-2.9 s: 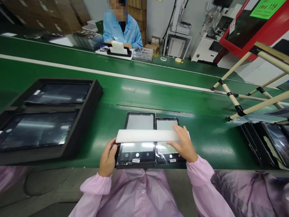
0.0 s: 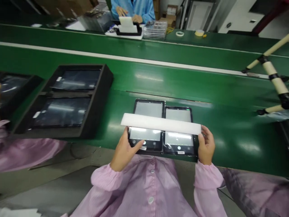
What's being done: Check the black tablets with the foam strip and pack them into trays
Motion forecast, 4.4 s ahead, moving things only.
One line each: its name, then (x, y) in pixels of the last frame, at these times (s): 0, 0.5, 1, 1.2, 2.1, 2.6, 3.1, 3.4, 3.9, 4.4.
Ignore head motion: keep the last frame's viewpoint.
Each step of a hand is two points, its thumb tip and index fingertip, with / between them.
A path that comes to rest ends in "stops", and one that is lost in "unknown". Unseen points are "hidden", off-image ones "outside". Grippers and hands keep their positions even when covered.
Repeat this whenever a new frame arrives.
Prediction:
white foam strip: (161, 124) (161, 125) (160, 124) (160, 124) (160, 124) (160, 124) (159, 123) (159, 123) (156, 121) (162, 134)
left hand: (142, 139)/(129, 125) (120, 131)/(122, 125) (121, 133)/(122, 128) (122, 134)/(122, 128) (150, 156)/(156, 146) (123, 127)/(117, 117) (121, 136)/(125, 129) (123, 142)/(125, 133) (137, 151)/(128, 134) (120, 131)/(129, 124)
right hand: (201, 134)/(203, 127) (208, 137)/(207, 132) (188, 147)/(196, 139) (182, 146)/(195, 136) (193, 147)/(197, 139) (207, 141)/(211, 134) (188, 138)/(191, 122) (195, 146)/(204, 131) (181, 137)/(180, 121) (156, 151)/(160, 139)

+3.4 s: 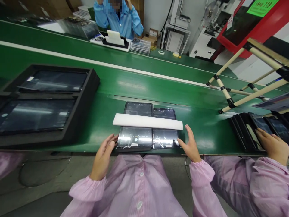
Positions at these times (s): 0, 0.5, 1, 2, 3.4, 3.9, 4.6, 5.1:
white foam strip: (148, 122) (145, 121) (151, 130) hidden hidden hidden (173, 125) (172, 124)
black tablet: (165, 128) (165, 128) (165, 128) (168, 125) hidden hidden (213, 129) hidden
left hand: (114, 141)/(114, 134) (127, 150)/(117, 135) (110, 130)/(118, 125) (163, 134)/(154, 126) (153, 112)/(152, 106) (155, 110)/(156, 105) (122, 137)/(120, 123) (122, 123)/(123, 120)
right hand: (178, 138)/(184, 125) (167, 131)/(165, 118) (148, 142)/(150, 135) unknown

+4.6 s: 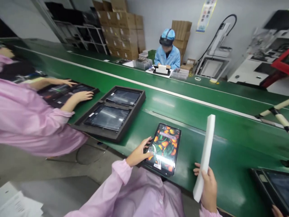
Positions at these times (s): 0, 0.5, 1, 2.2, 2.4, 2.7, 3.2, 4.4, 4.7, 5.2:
white foam strip: (205, 158) (205, 157) (200, 150) (167, 143) stops
left hand: (152, 152)/(152, 137) (154, 139)/(155, 135) (151, 141)/(154, 140) (142, 131)/(141, 129) (146, 133)/(141, 128) (146, 133)/(140, 128) (146, 134)/(140, 128) (147, 134)/(140, 128) (147, 134)/(139, 128) (135, 133)/(132, 130)
right hand: (202, 166)/(200, 163) (203, 167)/(200, 163) (199, 162)/(201, 155) (181, 152)/(177, 146) (182, 153)/(177, 146) (180, 152)/(177, 146) (180, 153)/(177, 146) (174, 180)/(175, 170) (172, 180)/(173, 168) (188, 173)/(191, 163)

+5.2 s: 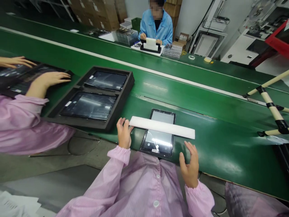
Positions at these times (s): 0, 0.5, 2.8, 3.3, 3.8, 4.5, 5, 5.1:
white foam strip: (162, 127) (160, 125) hidden hidden (183, 124) (190, 123) (223, 160) (220, 156)
black foam tray holding two tablets: (96, 95) (96, 95) (102, 95) (128, 97) (131, 97) (148, 115) (166, 138) (165, 136)
left hand: (127, 120)/(123, 118) (143, 134)/(143, 128) (56, 101)/(59, 104) (119, 136)/(124, 136) (87, 96)/(91, 98) (103, 124)/(105, 121) (120, 143)/(116, 138) (120, 140)/(117, 135)
right hand: (183, 153)/(186, 144) (182, 138)/(180, 125) unknown

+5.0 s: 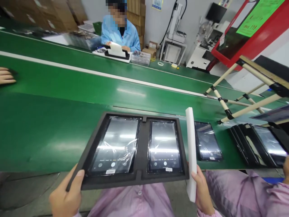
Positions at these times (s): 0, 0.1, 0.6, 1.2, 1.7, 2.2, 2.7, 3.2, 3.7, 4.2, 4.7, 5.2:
white foam strip: (192, 154) (190, 151) (182, 134) (148, 126) (138, 128) (138, 127) (140, 127) (140, 127) (140, 127) (141, 127) (141, 127) (140, 129)
black foam tray holding two tablets: (141, 147) (139, 144) (141, 139) stops
left hand: (80, 171)/(76, 164) (81, 166)/(77, 160) (81, 160)/(85, 149) (113, 124)/(115, 117) (107, 124)/(107, 119) (110, 123)/(107, 121) (111, 124)/(107, 123) (109, 124)/(106, 123) (107, 123)/(106, 122) (104, 123)/(103, 121) (102, 121)/(103, 118) (98, 122)/(100, 117)
right hand: (191, 170)/(188, 162) (189, 167)/(186, 159) (186, 153)/(186, 143) (174, 133)/(177, 124) (173, 134)/(172, 127) (173, 133)/(173, 127) (170, 134)/(172, 128) (174, 133)/(173, 128) (178, 132)/(175, 126) (179, 131)/(177, 126) (177, 131)/(177, 126) (176, 131)/(175, 124)

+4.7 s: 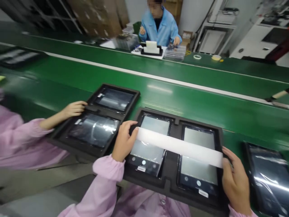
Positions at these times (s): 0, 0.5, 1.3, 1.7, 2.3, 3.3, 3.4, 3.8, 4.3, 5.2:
white foam strip: (177, 146) (172, 150) (177, 159) stops
left hand: (136, 128)/(136, 123) (132, 128)/(134, 122) (141, 157)/(131, 135) (136, 153)/(130, 136) (139, 156)/(131, 137) (140, 171)/(145, 163) (142, 178)/(150, 172) (144, 178)/(152, 169) (137, 171)/(139, 162) unknown
right hand: (225, 159)/(222, 149) (223, 159)/(220, 147) (223, 178)/(223, 163) (204, 182)/(217, 164) (206, 183)/(217, 164) (219, 188)/(224, 172) (219, 188)/(224, 172) (219, 188)/(224, 173) (221, 188)/(224, 174) (235, 174)/(234, 163)

